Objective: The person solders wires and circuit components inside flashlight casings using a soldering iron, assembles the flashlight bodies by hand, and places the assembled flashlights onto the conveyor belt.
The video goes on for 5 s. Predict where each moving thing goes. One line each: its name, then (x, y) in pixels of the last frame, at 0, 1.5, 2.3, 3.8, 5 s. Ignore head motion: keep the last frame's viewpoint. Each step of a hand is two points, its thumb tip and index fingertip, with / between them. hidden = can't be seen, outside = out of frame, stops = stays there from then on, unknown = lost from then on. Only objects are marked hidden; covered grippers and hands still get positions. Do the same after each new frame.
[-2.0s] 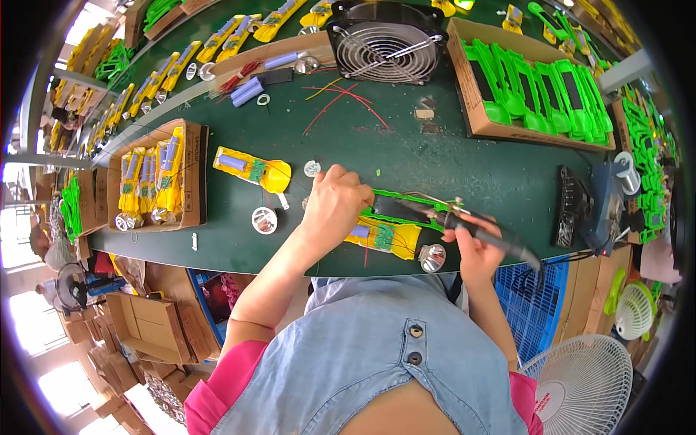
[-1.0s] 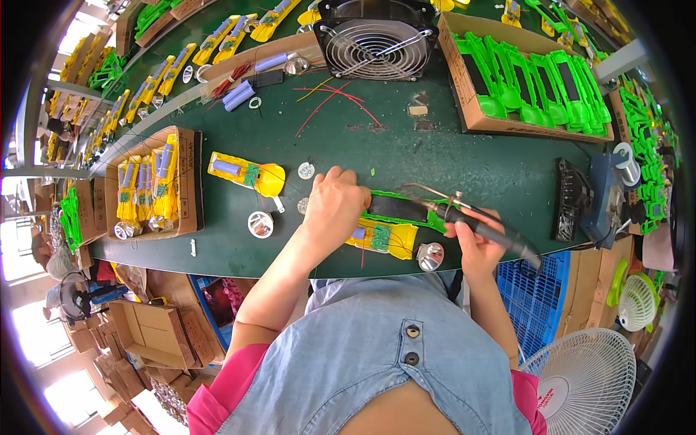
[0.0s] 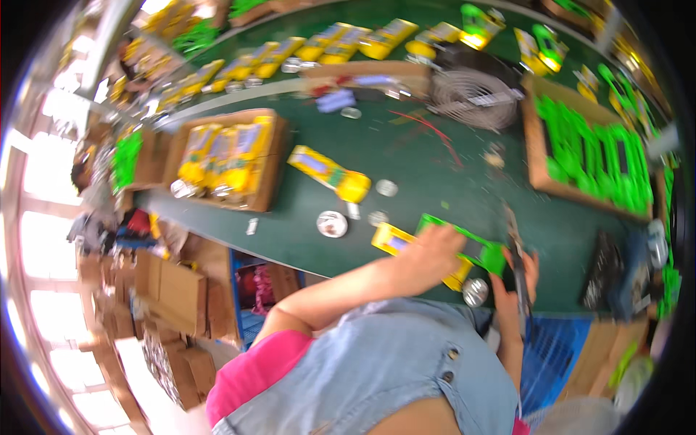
soldering iron with grey handle: (517, 261) (516, 261) (458, 268) (503, 303) (504, 302)
green flashlight casing with solar panel: (461, 241) (471, 230) stops
left hand: (446, 270)/(448, 265) (449, 241)/(451, 241) (442, 242)/(444, 240) (439, 258)/(441, 253) (437, 258)/(437, 253)
right hand: (496, 274)/(510, 254) (509, 261)/(514, 253) (436, 294)/(468, 257) (493, 302)/(509, 294) (498, 300)/(512, 293)

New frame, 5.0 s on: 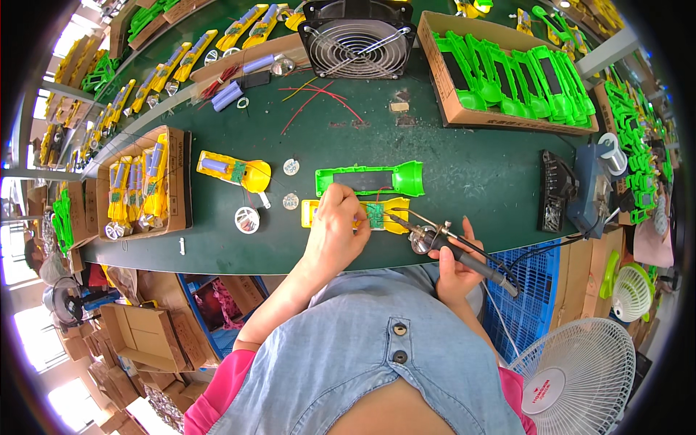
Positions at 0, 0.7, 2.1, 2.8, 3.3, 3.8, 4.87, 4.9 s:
soldering iron with grey handle: (449, 250) (448, 250) (447, 248) (478, 235) (542, 152) (524, 92) (535, 98) (536, 93)
green flashlight casing with solar panel: (369, 179) (369, 179) (369, 179) (370, 181) (365, 185) outside outside outside
yellow flashlight body with battery and circuit: (357, 214) (357, 214) (357, 214) (357, 214) (373, 204) outside outside outside
green flashlight casing with solar panel: hidden hidden hidden hidden (512, 73) (501, 76) (513, 61) (509, 56)
yellow flashlight body with battery and circuit: hidden hidden hidden hidden hidden hidden (217, 19) (208, 50)
left hand: (363, 222)/(360, 217) (298, 237)/(299, 222) (356, 239)/(368, 229) (320, 174)/(333, 155) (334, 218)/(316, 201) outside outside (207, 12)/outside
right hand: (441, 249)/(454, 239) (439, 249)/(451, 237) (436, 246)/(446, 236) (473, 240)/(484, 225) (532, 147)/(538, 138) (502, 122)/(530, 81) (513, 97)/(542, 76) (513, 101)/(542, 76)

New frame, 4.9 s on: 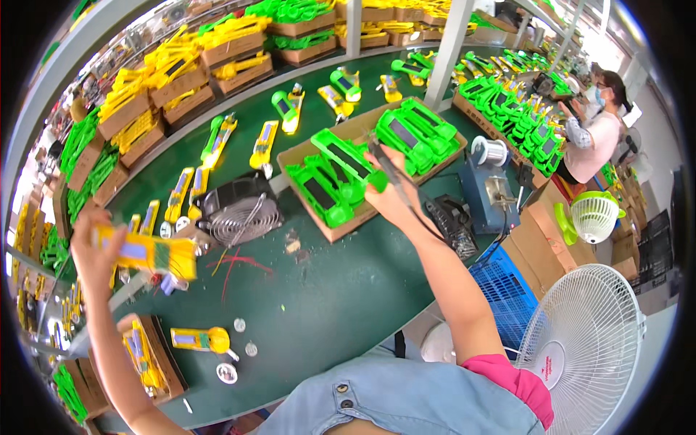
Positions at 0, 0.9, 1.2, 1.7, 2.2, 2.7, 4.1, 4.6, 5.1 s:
soldering iron with grey handle: (388, 167) (379, 302) (368, 320) (361, 304) (357, 304) (382, 315) (365, 306) (378, 291) (370, 291)
green flashlight casing with solar panel: (349, 159) (339, 294) (322, 322) (322, 321) (322, 322) (324, 322) (313, 323) (301, 325) (301, 325)
yellow flashlight body with battery and circuit: (147, 251) (296, 359) (287, 357) stops
left hand: (135, 224)/(121, 212) (346, 339)/(349, 334) (290, 328)/(291, 321) (296, 330)/(296, 330) (295, 330)/(297, 329) (294, 331)/(295, 330) (331, 335)/(332, 331) (311, 325)/(313, 324) unknown
right hand: (375, 187)/(386, 151) (380, 310)/(373, 297) (366, 325)/(363, 312) (355, 307)/(355, 299) (347, 308)/(348, 303) (373, 321)/(375, 308) (355, 319)/(358, 295) (371, 297)/(371, 288) (360, 300)/(360, 291)

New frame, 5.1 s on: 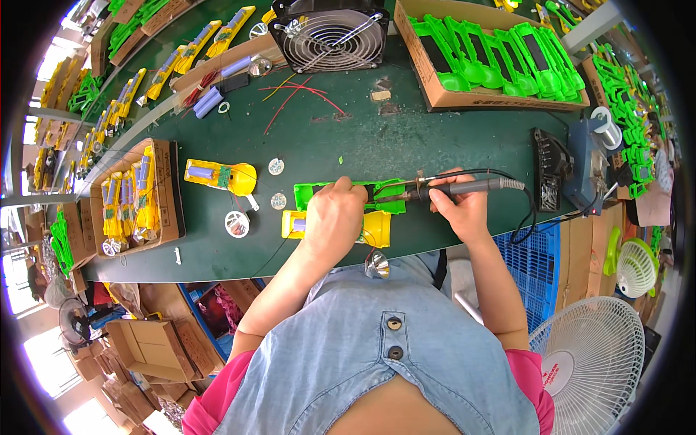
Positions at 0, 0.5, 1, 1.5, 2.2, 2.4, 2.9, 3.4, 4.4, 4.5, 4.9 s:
soldering iron with grey handle: (446, 189) (451, 194) (396, 215) (414, 194) (442, 240) (440, 239) (441, 238) (450, 239) (448, 246) stops
green flashlight casing with solar panel: (350, 197) (350, 197) (350, 197) (355, 177) stops
yellow flashlight body with battery and circuit: (336, 226) (336, 226) (336, 226) (349, 212) stops
right hand: (432, 194)/(435, 183) (441, 197)/(444, 188) (380, 251)/(391, 204) (396, 227)/(410, 178) (432, 242)/(443, 229) (429, 240)/(442, 225) (430, 239)/(442, 225) (443, 237)/(454, 225) (439, 244)/(448, 233) stops

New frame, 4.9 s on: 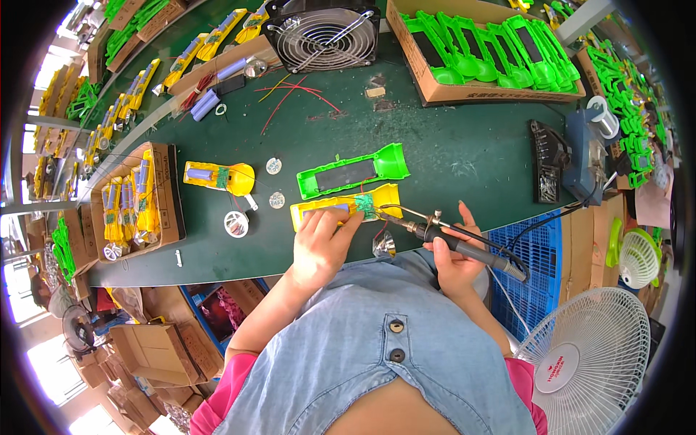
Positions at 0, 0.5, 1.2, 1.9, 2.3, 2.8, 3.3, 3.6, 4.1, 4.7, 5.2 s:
soldering iron with grey handle: (446, 240) (448, 238) (443, 234) (469, 224) (522, 195) (577, 87) (572, 83) (569, 87) (549, 143) (441, 208) (434, 200)
green flashlight casing with solar panel: (352, 173) (352, 173) (352, 173) (353, 169) (343, 194) outside outside outside hidden hidden hidden
yellow flashlight body with battery and circuit: (346, 208) (346, 208) (346, 208) (346, 208) (357, 210) outside outside outside hidden hidden hidden
green flashlight casing with solar panel: hidden hidden hidden hidden hidden (556, 43) (552, 42) (549, 44) (480, 99) (387, 193) (376, 200)
yellow flashlight body with battery and circuit: hidden hidden hidden hidden outside outside outside outside (330, 220) (335, 230) (335, 230)
left hand: (349, 231)/(359, 213) (350, 232)/(363, 216) (351, 233)/(362, 218) (313, 180)/(317, 155) (319, 225)/(306, 213) outside outside outside (353, 236)/(362, 197) (351, 210)/(355, 201) (334, 201)/(339, 200)
right hand: (436, 239)/(444, 227) (435, 238)/(444, 224) (429, 234)/(440, 221) (460, 225)/(470, 210) (515, 197)/(528, 180) (569, 85)/(580, 69) (566, 87)/(573, 63) (564, 86)/(570, 64) (531, 157)/(532, 133) (434, 212)/(436, 194) (425, 204)/(429, 194)

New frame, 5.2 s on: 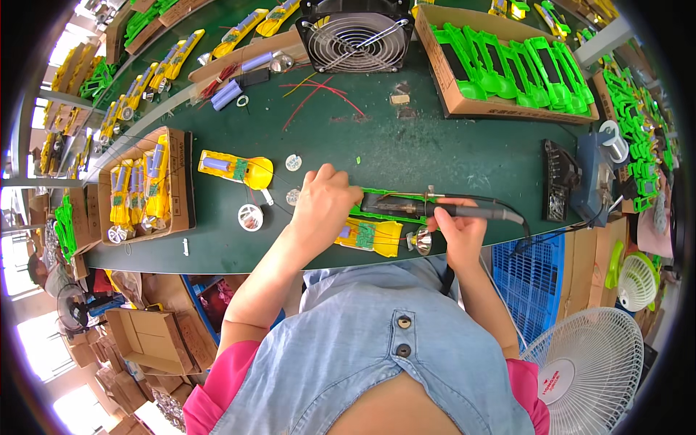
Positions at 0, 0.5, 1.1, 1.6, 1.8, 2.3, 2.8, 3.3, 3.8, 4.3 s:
soldering iron with grey handle: (448, 210) (436, 208) (459, 223) (461, 216) (459, 215) (459, 213) (454, 221) (456, 205) (454, 208) (409, 226)
green flashlight casing with solar panel: (391, 206) (391, 206) (395, 207) (398, 207) (396, 207) (394, 206) (361, 202) stops
left hand: (350, 203)/(355, 202) (347, 205)/(354, 202) (347, 206)/(353, 205) (348, 203)/(351, 202) (344, 203)/(348, 200) (376, 237)/(393, 224) (376, 207)/(379, 205) (373, 206)/(375, 206) stops
right hand: (439, 213)/(443, 204) (426, 210)/(429, 200) (446, 229)/(451, 215) (439, 234)/(450, 206) (441, 232)/(449, 204) (438, 229)/(445, 202) (434, 225)/(445, 208) (445, 207)/(449, 196) (443, 210)/(448, 199) (392, 255)/(408, 208)

